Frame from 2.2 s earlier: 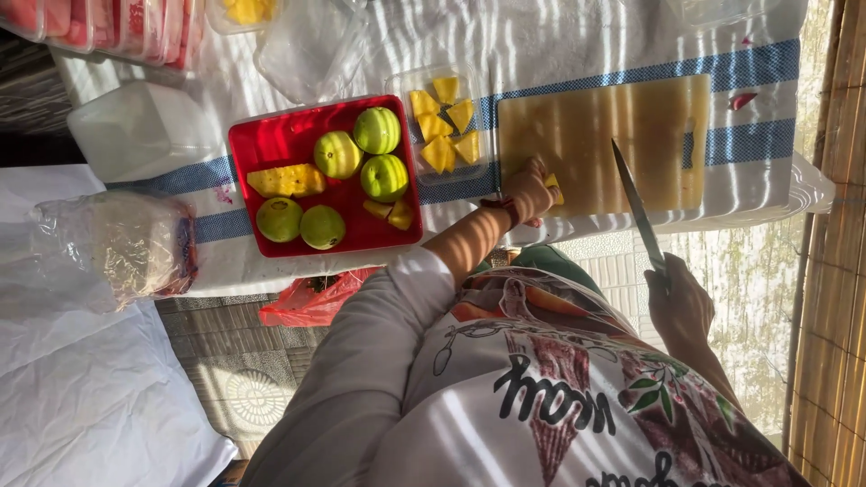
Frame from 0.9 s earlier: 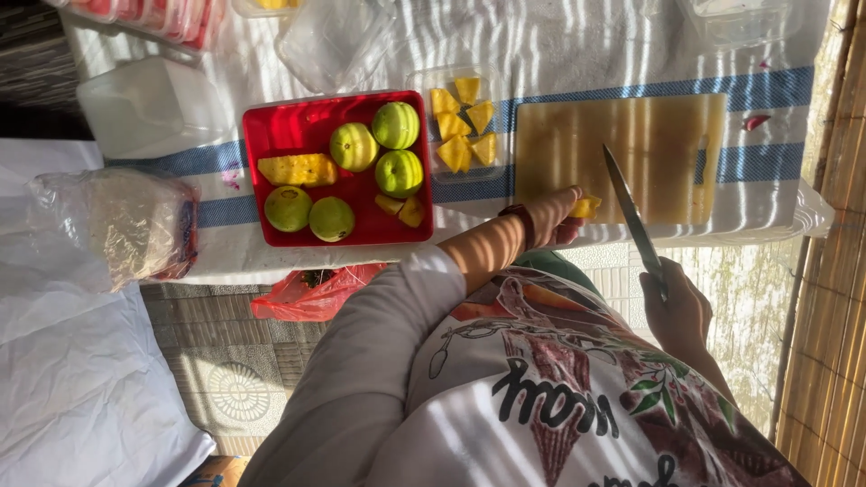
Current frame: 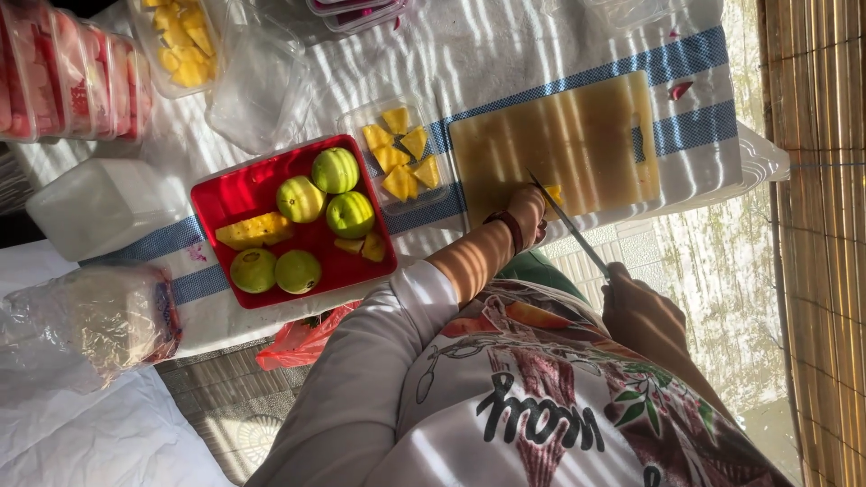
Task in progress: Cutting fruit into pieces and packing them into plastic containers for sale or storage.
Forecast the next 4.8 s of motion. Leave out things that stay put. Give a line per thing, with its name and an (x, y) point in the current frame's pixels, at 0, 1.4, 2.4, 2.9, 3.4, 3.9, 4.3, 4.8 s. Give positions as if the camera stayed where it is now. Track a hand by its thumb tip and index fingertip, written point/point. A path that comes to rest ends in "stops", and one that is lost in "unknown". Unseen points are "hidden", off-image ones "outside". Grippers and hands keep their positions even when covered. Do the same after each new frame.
large kitchen knife: (575, 233) (570, 232) (613, 176) (635, 152) (696, 188) (701, 208) (679, 189) (677, 180)
rectangular pineapple chunk: (552, 195) (550, 203) (563, 189) (563, 189) hidden hidden hidden (530, 160)
small pineapple offcut: hidden hidden (469, 207) (400, 237) (334, 265) stops
left hand: (539, 237)/(527, 218) (535, 229)/(526, 224) (461, 193)/(473, 199) (323, 243)/(315, 252) (549, 191)/(569, 171) (567, 187)/(576, 165) (572, 184)/(583, 162) (531, 173)/(519, 163)
right hand: (641, 310)/(650, 312) (598, 293)/(601, 289) (613, 234)/(620, 227) (610, 218)/(620, 216) (652, 254)/(655, 253) (663, 279)/(664, 276) (648, 265)/(647, 272) (644, 255)/(645, 255)

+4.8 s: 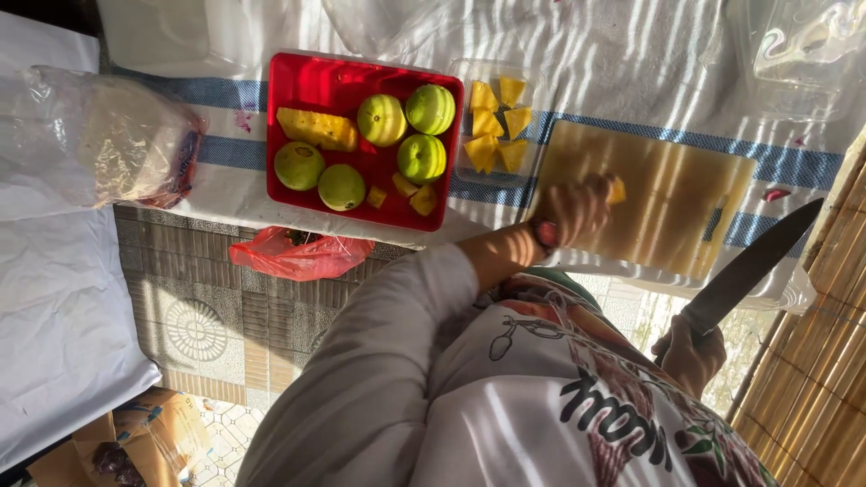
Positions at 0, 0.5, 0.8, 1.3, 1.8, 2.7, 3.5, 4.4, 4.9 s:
large kitchen knife: (743, 273) (724, 247) (715, 239) (698, 241) (711, 257) (704, 254) (704, 251) (679, 218) (632, 212)
rectangular pineapple chunk: (614, 191) (514, 125) (513, 122) (519, 131) stops
left hand: (608, 202)/(600, 188) (502, 142)/(481, 151) (503, 143)/(497, 119) (518, 126)/(496, 109) (522, 137)/(504, 111) (491, 152)/(528, 120) (524, 142)/(510, 138) (368, 159)/(362, 130) (309, 131)/(303, 103)
right hand: (675, 324)/(676, 324) (663, 302)/(665, 307) (654, 294)/(661, 296) (645, 300)/(646, 307) (646, 310)/(647, 310) (641, 310)/(642, 311) (642, 307)/(645, 308) (623, 273)/(630, 279) (593, 268)/(601, 269)

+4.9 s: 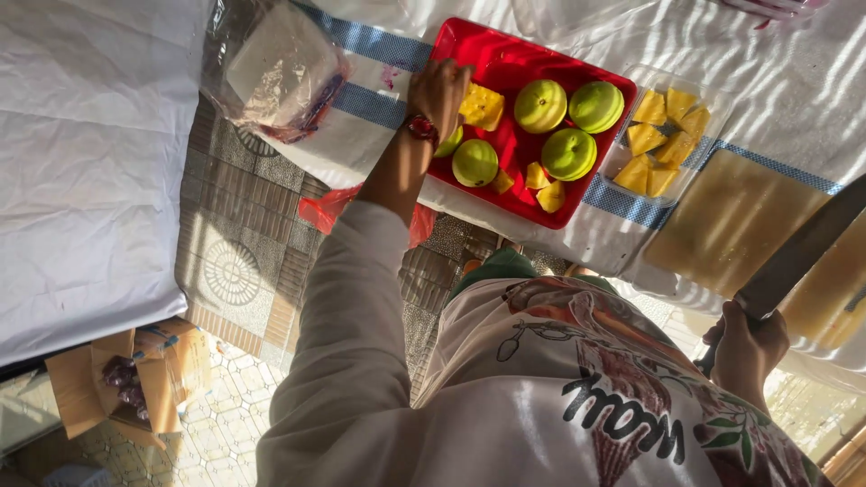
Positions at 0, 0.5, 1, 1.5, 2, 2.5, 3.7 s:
large kitchen knife: (794, 257) (763, 295) (729, 299) (720, 298) (721, 296) (729, 284) (765, 301)
long pineapple wedge: (475, 104) (478, 109) (479, 108) (470, 114) (473, 81) (553, 80) (747, 242)
left hand: (456, 100)/(461, 71) (506, 91)/(492, 69) (492, 101)/(500, 61) (477, 140)/(507, 94) (476, 100)/(475, 74) (543, 40)/(545, 53) (734, 258)/(738, 235)
right hand: (729, 305)/(736, 309) (685, 347)/(669, 360) (660, 338)/(659, 341) (651, 340)/(649, 344) (652, 338)/(652, 341) (668, 324)/(670, 327) (742, 356)/(743, 353)

